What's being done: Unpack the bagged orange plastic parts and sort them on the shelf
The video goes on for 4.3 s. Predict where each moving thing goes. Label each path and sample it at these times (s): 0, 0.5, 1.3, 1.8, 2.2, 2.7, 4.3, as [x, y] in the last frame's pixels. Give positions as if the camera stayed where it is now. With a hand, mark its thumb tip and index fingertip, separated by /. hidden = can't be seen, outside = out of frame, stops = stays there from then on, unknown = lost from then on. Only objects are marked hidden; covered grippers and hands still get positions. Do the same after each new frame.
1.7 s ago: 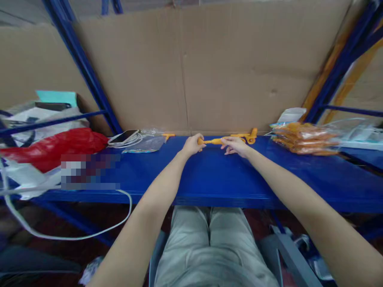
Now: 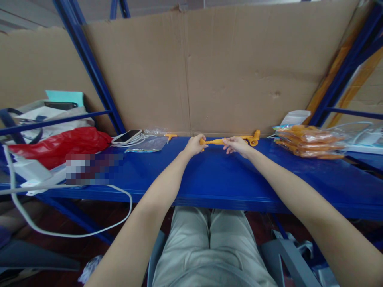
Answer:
orange plastic corkscrew: [218, 142] [218, 142] [219, 144] [228, 142] stops
orange T-handle with metal screw: [171, 136] [171, 136] [171, 136] [171, 136] [171, 136] [171, 136] [193, 141]
left hand: [206, 146]/[205, 141] [205, 147]/[205, 142] [203, 148]/[206, 137] [202, 149]/[205, 147] [202, 148]/[204, 146] [180, 144]/[171, 139] [195, 147]/[197, 144]
right hand: [221, 139]/[223, 144] [220, 136]/[223, 146] [221, 149]/[224, 148] [227, 144]/[232, 145] [224, 146]/[227, 140] [218, 153]/[217, 151] [220, 149]/[219, 151]

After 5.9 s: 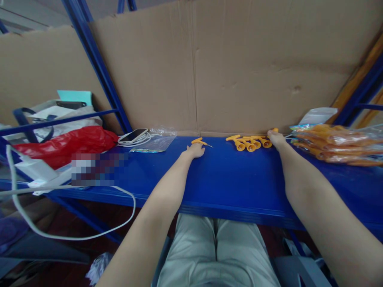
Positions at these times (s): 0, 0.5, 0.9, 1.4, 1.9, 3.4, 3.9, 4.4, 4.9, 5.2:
orange T-handle with metal screw: [199, 141] [200, 141] [203, 143] [205, 143] [205, 146] [206, 144] [205, 143] [204, 144] [207, 145] [211, 146]
orange plastic corkscrew sleeve: hidden [278, 132] [282, 132] [280, 133] [278, 132] [226, 141] [225, 140] [218, 143] [220, 143] [227, 144]
left hand: [204, 148]/[205, 145] [195, 145]/[195, 140] [200, 144]/[199, 143] [202, 145]/[204, 144] [200, 148]/[202, 144] [202, 146]/[204, 143] [199, 146]/[202, 144] [201, 145]/[203, 143] [206, 148]/[207, 145] [211, 149]/[211, 146]

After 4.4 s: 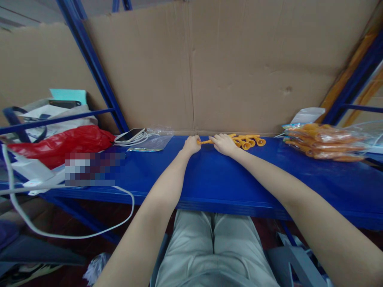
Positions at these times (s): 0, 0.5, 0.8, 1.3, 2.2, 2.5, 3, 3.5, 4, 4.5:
orange plastic corkscrew sleeve: [214, 141] [216, 141] [223, 142] [225, 140] [223, 142] stops
left hand: [198, 144]/[200, 142] [202, 146]/[203, 143] [207, 148]/[208, 144] [209, 147]/[209, 141] [205, 146]/[207, 141] stops
right hand: [214, 143]/[209, 137] [218, 144]/[211, 134] [224, 145]/[221, 133] [224, 139]/[225, 131] [224, 137]/[224, 141] [224, 142]/[222, 140] [224, 137]/[221, 140] [223, 137]/[221, 142] [223, 140]/[223, 140] [223, 138]/[225, 144]

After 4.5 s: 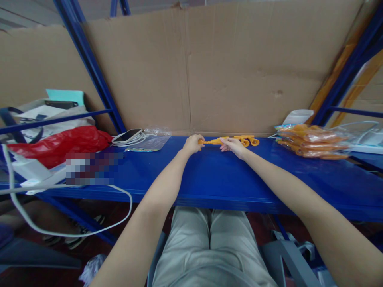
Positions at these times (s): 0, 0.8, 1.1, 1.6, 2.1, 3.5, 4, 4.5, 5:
orange T-handle with metal screw: [203, 143] [204, 143] [204, 142] [202, 143] [202, 143] [212, 140] stops
clear plastic bag with printed header: [151, 142] [151, 142] [151, 142] [151, 142] [151, 142] [151, 142] [151, 142] [157, 142] [170, 143]
left hand: [201, 146]/[204, 142] [202, 146]/[204, 142] [202, 145]/[204, 142] [200, 145]/[202, 142] [199, 145]/[202, 142] [201, 148]/[205, 146] [179, 143]/[169, 139] [181, 146]/[175, 141] [190, 147]/[187, 145]
right hand: [219, 138]/[221, 144] [219, 136]/[224, 147] [217, 138]/[220, 141] [218, 145]/[216, 137] [217, 146]/[216, 140] [219, 146]/[225, 147] stops

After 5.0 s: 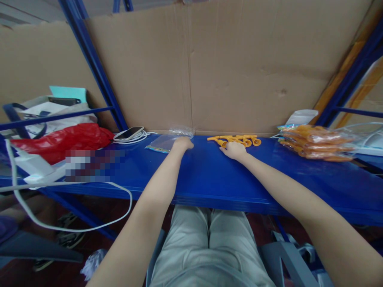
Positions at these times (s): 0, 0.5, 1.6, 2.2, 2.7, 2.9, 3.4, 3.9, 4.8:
orange T-handle with metal screw: [213, 139] [213, 139] [213, 139] [215, 142] [213, 141] [214, 144] [216, 144] [204, 148] [201, 149]
orange plastic corkscrew sleeve: [223, 143] [223, 143] [222, 143] [227, 140] [227, 134] [226, 139] [225, 141] [218, 149] [214, 151]
clear plastic bag with printed header: [171, 141] [183, 142] [186, 144] [188, 143] [190, 143] [190, 142] [194, 143] [195, 145] [199, 145]
left hand: [191, 146]/[187, 143] [195, 143]/[189, 142] [213, 147]/[202, 145] [206, 151]/[203, 146] [206, 150]/[206, 151] [208, 151]/[207, 152] [211, 147]/[210, 150] [203, 140]/[203, 141] [195, 144]/[189, 141]
right hand: [220, 147]/[225, 146] [220, 147]/[225, 147] [220, 145]/[225, 142] [225, 142]/[230, 142] [226, 131]/[229, 133] [226, 136]/[230, 137] [222, 140]/[226, 140] [216, 150]/[220, 149] [214, 152]/[214, 152]

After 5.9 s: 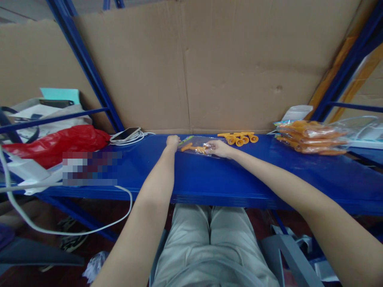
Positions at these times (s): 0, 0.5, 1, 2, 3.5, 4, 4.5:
orange plastic corkscrew: [228, 139] [228, 139] [228, 139] [228, 139] hidden [227, 137] [230, 126]
orange plastic corkscrew sleeve: [201, 150] [197, 149] [196, 149] [194, 152] [192, 152] [189, 151] hidden
left hand: [180, 138]/[182, 138] [176, 136]/[178, 134] [170, 135]/[174, 134] unknown
right hand: [203, 153]/[201, 148] [198, 150]/[196, 149] [194, 150]/[196, 153] [193, 152]/[191, 151] [220, 141]/[214, 144] [224, 141]/[228, 139] [233, 122]/[231, 118]

